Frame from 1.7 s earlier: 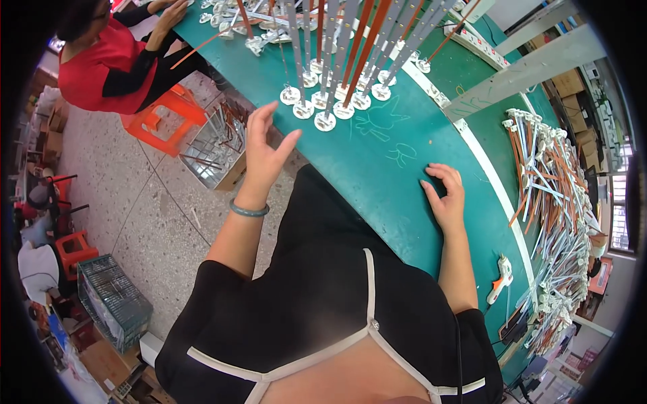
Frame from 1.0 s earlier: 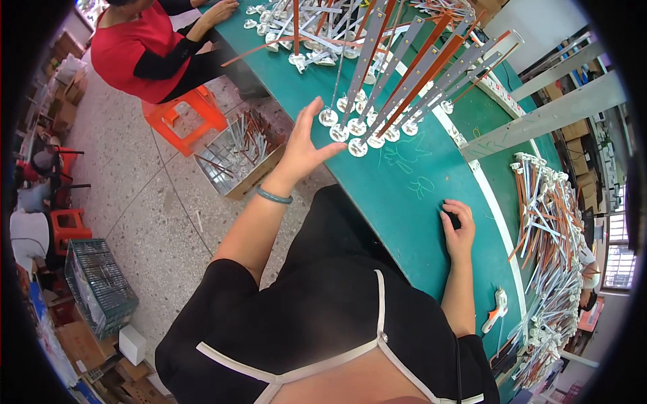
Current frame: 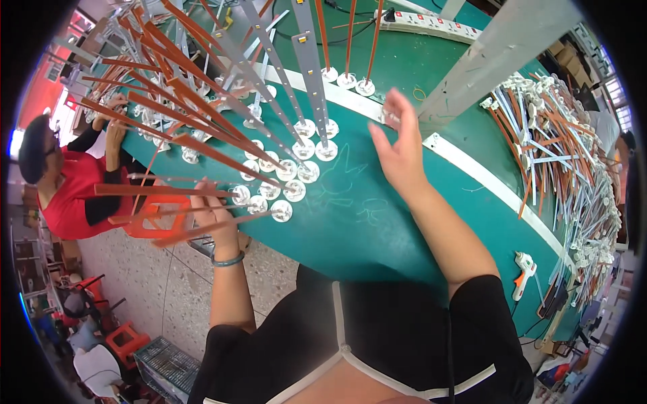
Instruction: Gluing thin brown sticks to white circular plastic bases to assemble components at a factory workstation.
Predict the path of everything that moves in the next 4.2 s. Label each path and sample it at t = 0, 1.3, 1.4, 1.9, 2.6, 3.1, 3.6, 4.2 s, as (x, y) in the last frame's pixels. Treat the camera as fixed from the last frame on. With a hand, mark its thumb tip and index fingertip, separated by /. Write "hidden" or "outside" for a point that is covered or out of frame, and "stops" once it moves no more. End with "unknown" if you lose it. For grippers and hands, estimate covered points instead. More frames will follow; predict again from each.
white and orange hot glue gun: (525, 272) (525, 272) (525, 272) (523, 254) (538, 263) (534, 272) (518, 267) (509, 271)
brown LED strip on white round base: hidden (454, 208) (443, 215) (438, 202) (373, 172) (388, 151) (371, 124) (454, 253)
brown LED strip on white round base: hidden hidden hidden (439, 178) (356, 241) (319, 184) (365, 178) (365, 178)
left hand: (208, 190)/(205, 178) (411, 258)/(411, 214) (405, 235)/(412, 220) (420, 204)/(420, 199) (404, 237)/(403, 210) (389, 202)/(380, 188) (383, 192)/(368, 194) (423, 273)/(430, 258)
right hand: (369, 127)/(392, 92) (402, 229)/(390, 212) (420, 259)/(423, 228) (509, 271)/(523, 275) (517, 276)/(521, 266) (523, 286)/(522, 269) (508, 281)/(506, 264) (503, 283)/(498, 269)

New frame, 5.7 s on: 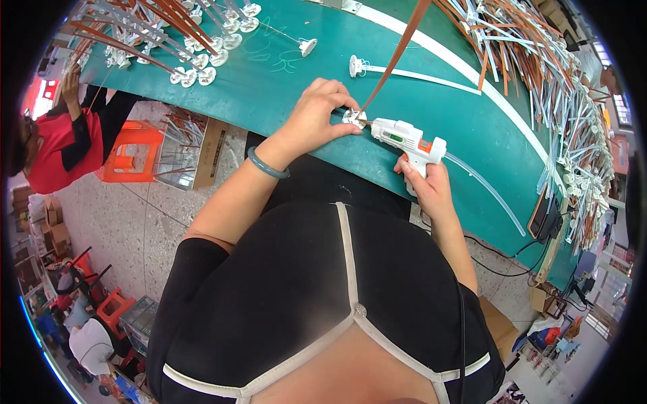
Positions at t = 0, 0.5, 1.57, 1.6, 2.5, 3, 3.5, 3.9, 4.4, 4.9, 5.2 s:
white and orange hot glue gun: (409, 144) (411, 143) (407, 141) (407, 141) (403, 140) (407, 142) (445, 136) stops
brown LED strip on white round base: (392, 63) (388, 62) (376, 58) (370, 56) (368, 52) (380, 51) outside outside (264, 44) outside outside
left hand: (354, 128)/(355, 109) (353, 128)/(356, 109) (350, 126)/(348, 106) (350, 126)/(348, 105) (349, 125)/(351, 100) (348, 126)/(353, 103) (302, 11)/(288, 1) (303, 21)/(287, 9) (290, 33)/(264, 25) outside outside
right hand: (406, 164)/(402, 158) (405, 162)/(404, 156) (404, 160)/(400, 152) (404, 160)/(399, 152) (398, 161)/(399, 150) (404, 164)/(402, 150) (442, 154)/(433, 133) stops

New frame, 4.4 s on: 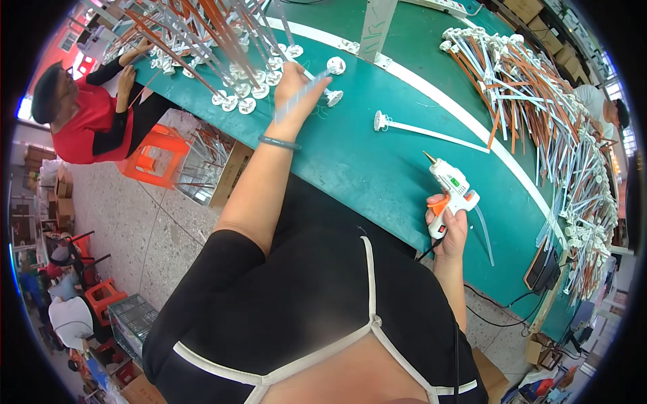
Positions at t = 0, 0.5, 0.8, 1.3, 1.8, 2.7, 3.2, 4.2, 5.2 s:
white and orange hot glue gun: (451, 189) (450, 188) (451, 188) (450, 186) (450, 186) (449, 190) (411, 196) (418, 197) (411, 201)
brown LED strip on white round base: (305, 91) (334, 26) (330, 19) (318, 19) (318, 20) (325, 46) stops
brown LED strip on white round base: (306, 74) (306, 74) (306, 74) (306, 74) (306, 74) (336, 111) (403, 117) (394, 144) (407, 121)
left hand: (326, 80)/(304, 68) (334, 38)/(330, 35) (331, 34)/(329, 33) (323, 37)/(321, 35) (320, 38)/(313, 34) (357, 160)/(356, 154) (365, 162)/(361, 157) (357, 172)/(360, 163) (359, 176)/(366, 158)
right hand: (446, 207)/(443, 187) (443, 206)/(441, 187) (445, 206)/(441, 187) (444, 207)/(440, 187) (445, 206)/(441, 188) (443, 207)/(440, 187) (407, 213)/(405, 201) (412, 214)/(409, 201) (404, 218)/(402, 210)

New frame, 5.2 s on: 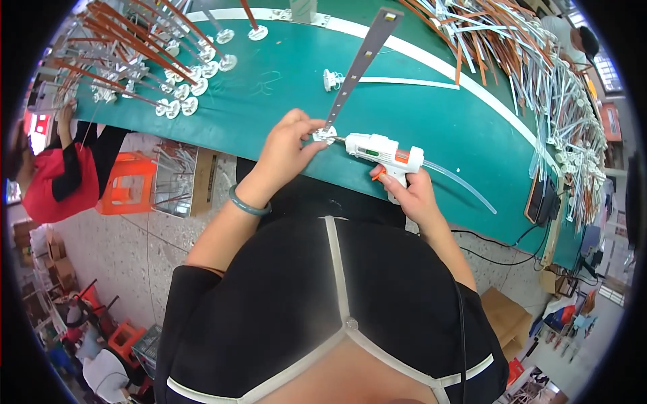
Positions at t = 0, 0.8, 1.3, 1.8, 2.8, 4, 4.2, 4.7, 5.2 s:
white and orange hot glue gun: (386, 157) (379, 152) (379, 150) (382, 151) (377, 153) (430, 147) (431, 146) (437, 145) (415, 150)
brown LED strip on white round base: (356, 71) (362, 75) (357, 68) (316, 70) (305, 70) outside outside (286, 3) (286, 3)
brown LED strip on white round base: (392, 81) (392, 81) (392, 81) (392, 81) (392, 81) (392, 81) (392, 81) (395, 72) (330, 50)
left hand: (323, 144)/(326, 123) (324, 144)/(325, 123) (330, 143)/(325, 124) (320, 145)/(323, 106) (318, 146)/(323, 105) (286, 14)/(282, 12) (286, 14)/(276, 3) (349, 83)/(341, 76) (326, 101)/(325, 97)
right hand: (383, 177)/(378, 169) (376, 171)/(376, 163) (379, 170)/(377, 160) (380, 172)/(375, 161) (376, 174)/(376, 164) (430, 165)/(420, 147) (430, 166)/(419, 149) (436, 165)/(426, 146) (412, 171)/(404, 155)

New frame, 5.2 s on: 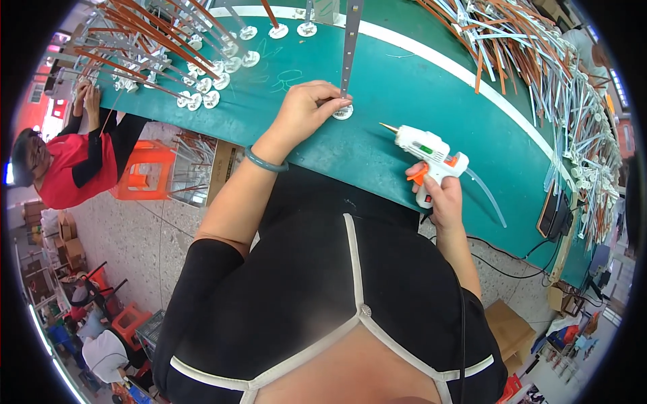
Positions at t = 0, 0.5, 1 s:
white and orange hot glue gun: (431, 156) (403, 144) (392, 131)
right hand: (426, 176)/(419, 160) (396, 164)/(392, 153) (386, 151)/(386, 143)

